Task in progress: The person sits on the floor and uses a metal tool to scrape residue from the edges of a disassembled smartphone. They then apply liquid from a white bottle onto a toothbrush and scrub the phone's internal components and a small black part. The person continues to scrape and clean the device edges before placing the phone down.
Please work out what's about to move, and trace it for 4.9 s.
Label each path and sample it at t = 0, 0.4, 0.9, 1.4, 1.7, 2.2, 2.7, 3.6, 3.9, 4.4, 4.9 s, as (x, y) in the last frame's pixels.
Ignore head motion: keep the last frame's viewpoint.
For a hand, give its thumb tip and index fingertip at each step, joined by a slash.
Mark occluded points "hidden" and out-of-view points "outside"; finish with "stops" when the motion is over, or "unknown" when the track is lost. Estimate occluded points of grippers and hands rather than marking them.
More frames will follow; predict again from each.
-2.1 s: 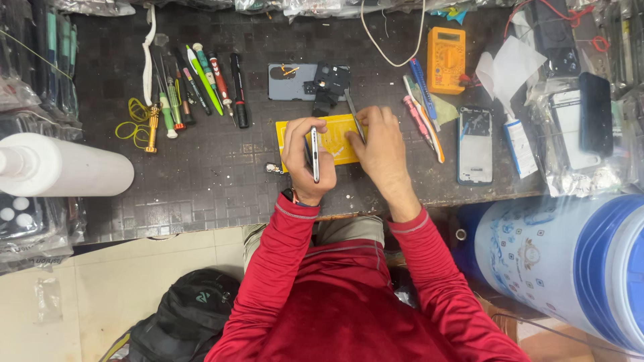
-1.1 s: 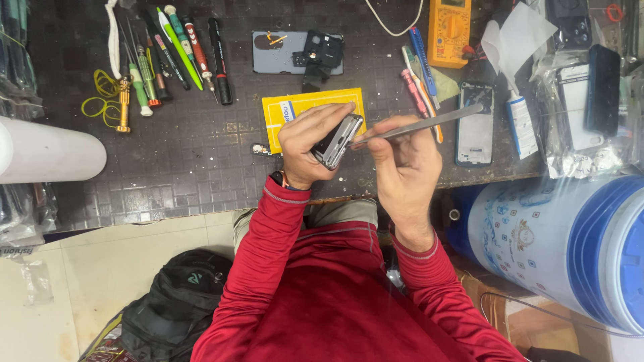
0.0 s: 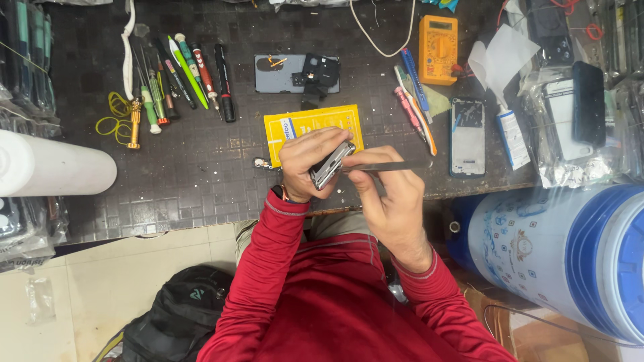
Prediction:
metal tweezers: (382, 166) (394, 133) (385, 160) (367, 192) (335, 221) (349, 231) (402, 174) (350, 212) (328, 227) (409, 183) (394, 185)
right hand: (350, 168)/(351, 159) (354, 152)/(359, 143) (352, 154)/(357, 150) (345, 161)/(352, 157) (332, 177)/(335, 173) (329, 185)/(337, 187) (358, 165)/(358, 155) (333, 163)/(337, 161) (335, 176)/(323, 174) (359, 174)/(358, 158) (346, 164)/(352, 156)

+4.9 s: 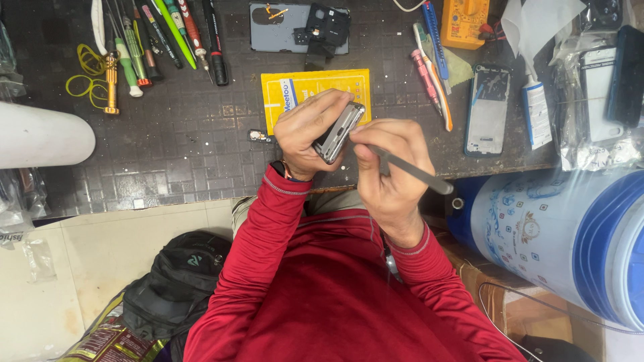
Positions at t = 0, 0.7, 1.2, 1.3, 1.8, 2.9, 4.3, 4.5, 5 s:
metal tweezers: (404, 166) (419, 103) (432, 112) (431, 118) (432, 127) (403, 121) (417, 87) (420, 82) (462, 130)
left hand: (344, 132)/(344, 93) (360, 138)/(347, 97) (357, 133)/(345, 96) (358, 133)/(344, 96) (357, 131)/(346, 95) (350, 129)/(346, 91) (354, 130)/(348, 94) (351, 132)/(347, 93) (346, 127)/(346, 93)
right hand: (352, 140)/(359, 131) (370, 128)/(359, 129) (384, 127)/(370, 124) (381, 132)/(369, 127) (373, 133)/(369, 128) (358, 126)/(354, 117) (363, 123)/(361, 117) (367, 122)/(363, 114) (390, 132)/(395, 120)

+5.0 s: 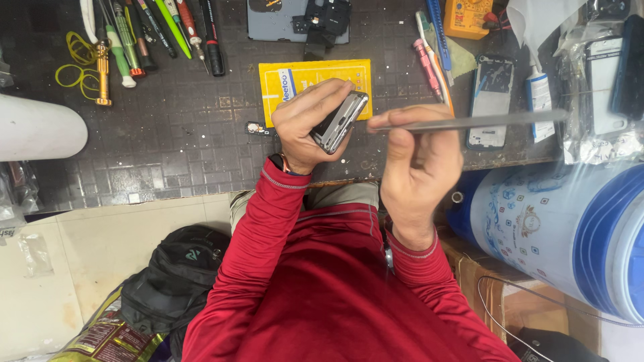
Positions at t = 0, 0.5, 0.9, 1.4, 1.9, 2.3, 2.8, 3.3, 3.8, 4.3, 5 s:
disassembled smartphone frame: (340, 122) (339, 122) (339, 122) (343, 122) (342, 126) (342, 123) (321, 77) (318, 93) (317, 81) stops
metal tweezers: (468, 122) (436, 119) (436, 121) (419, 138) (423, 85) (426, 84) (391, 103) (388, 107) stops
orange and white toothbrush: (435, 66) (435, 66) (435, 66) (435, 66) (435, 66) (435, 66) (435, 66) (434, 67) (478, 57) (441, 131) (361, 124)
white plastic bottle: (37, 128) (37, 128) (37, 128) (37, 128) (37, 128) (37, 128) (37, 128) (37, 128) (37, 128) (8, 118) (44, 125)
yellow Meetoo packet: (315, 94) (315, 94) (315, 94) (315, 94) (315, 94) (315, 94) (315, 94) (308, 111) (306, 117) stops
left hand: (346, 119)/(346, 84) (345, 121)/(347, 83) (344, 122)/(347, 84) (352, 116)/(350, 84) (352, 125)/(350, 86) (350, 118)/(349, 84) (337, 86)/(356, 49) (330, 121)/(346, 63) (309, 98)/(335, 48) outside outside
right hand: (393, 124)/(398, 112) (380, 125)/(386, 117) (378, 126)/(385, 116) (369, 125)/(377, 123) (375, 113)/(369, 112) (403, 104)/(392, 106) (386, 125)/(398, 112) (438, 103)/(452, 89) (463, 107)/(476, 93) (392, 145)/(406, 140) (289, 151)/(324, 133)

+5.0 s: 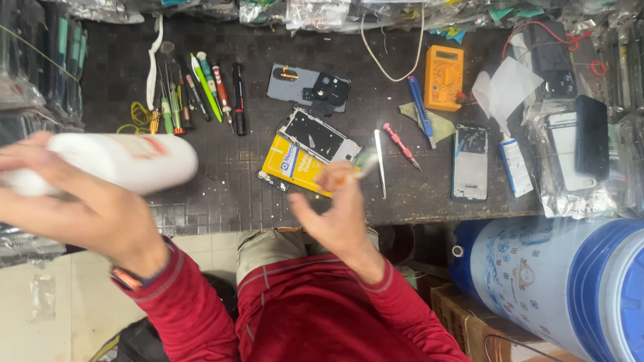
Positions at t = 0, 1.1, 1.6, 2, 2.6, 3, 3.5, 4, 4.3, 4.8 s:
orange and white toothbrush: (350, 171) (400, 204) (399, 202) (374, 202) (318, 179) (293, 162) (312, 167) (314, 199) (313, 208) (325, 211)
white plastic bottle: (111, 164) (311, 204) (317, 199) (300, 203) (320, 252) (311, 235) (342, 215) (406, 204) (410, 164) (425, 118)
small white bottle cap: (12, 171) (108, 161) (92, 152) stops
left hand: (48, 175)/(47, 163) (106, 159)/(89, 168) (84, 161)/(90, 175) (285, 232)/(249, 169) (298, 276)/(338, 213) (304, 256)/(315, 181) (322, 226)/(319, 180) (315, 194)/(328, 178) (318, 195)/(326, 164) (327, 204)/(334, 165)
right hand: (294, 198)/(325, 183) (305, 239)/(349, 206) (310, 235)/(348, 204) (304, 241)/(340, 209) (341, 216)/(326, 213) (343, 236)/(310, 207) (332, 260)/(349, 195) (391, 239)/(408, 176) (390, 185)/(435, 132) (398, 129)/(434, 88)

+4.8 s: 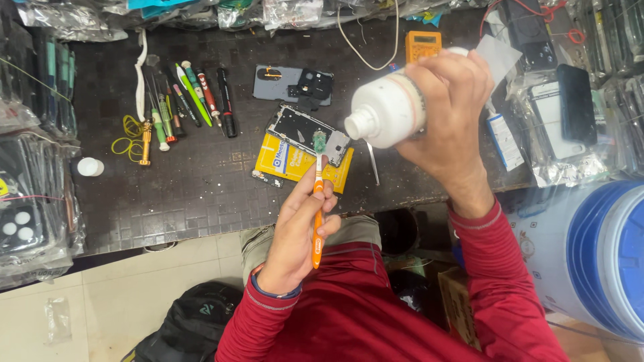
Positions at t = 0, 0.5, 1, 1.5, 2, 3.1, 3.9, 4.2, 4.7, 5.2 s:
orange and white toothbrush: (318, 199) (330, 197) (333, 197) (335, 197) (335, 195) (335, 194) (348, 173) (352, 167) (363, 172) (355, 172)
white plastic bottle: (408, 101) (404, 68) (400, 70) (397, 66) (396, 67) (390, 67) (253, 184) (52, 239) (99, 208) (76, 201)
left hand: (323, 196)/(326, 158) (334, 191)/(338, 155) (339, 192)/(340, 151) (341, 191)/(342, 149) (341, 191)/(343, 149) (342, 188)/(343, 148) (345, 189)/(342, 160) (356, 178)/(359, 150) (367, 178)/(370, 150) (359, 177)/(362, 149)
right hand: (385, 116)/(412, 71) (381, 90)/(384, 59) (380, 94)/(379, 66) (384, 89)/(383, 68) (387, 90)/(382, 68) (384, 91)/(382, 66) (261, 234)/(271, 141) (77, 302)/(59, 197) (126, 240)/(101, 174) (96, 240)/(94, 165)

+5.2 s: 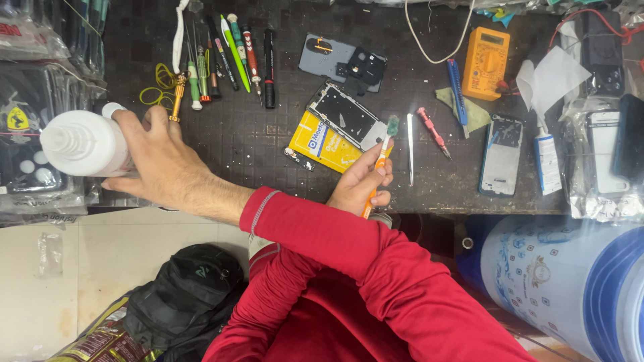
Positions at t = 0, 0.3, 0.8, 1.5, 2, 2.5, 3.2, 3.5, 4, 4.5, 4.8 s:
disassembled smartphone frame: (348, 117) (348, 117) (348, 117) (355, 118) (356, 115) (400, 120) (393, 151) (400, 154) stops
orange and white toothbrush: (379, 166) (374, 167) (361, 166) (416, 198) (424, 201) (427, 218) (406, 212) (398, 214) (390, 218) (399, 214) (404, 222)
white plastic bottle: (93, 145) (98, 157) stops
left hand: (384, 172)/(391, 144) (378, 171)/(385, 142) (367, 166)/(371, 139) (359, 171)/(378, 119) (353, 161)/(378, 129) (375, 141)/(350, 135) (382, 173)/(372, 158) (384, 178)/(391, 158) (385, 180)/(395, 159) (382, 181)/(396, 162) (379, 184)/(394, 164)
right hand: (107, 188)/(115, 110) (125, 207)/(139, 130) (371, 204)/(392, 179) (410, 217)/(418, 202) (417, 216)/(410, 205) (413, 223)/(406, 219) (401, 221)/(414, 196) (395, 221)/(409, 192) (395, 226)/(400, 195) (396, 225)/(405, 195) (400, 232)/(411, 201)

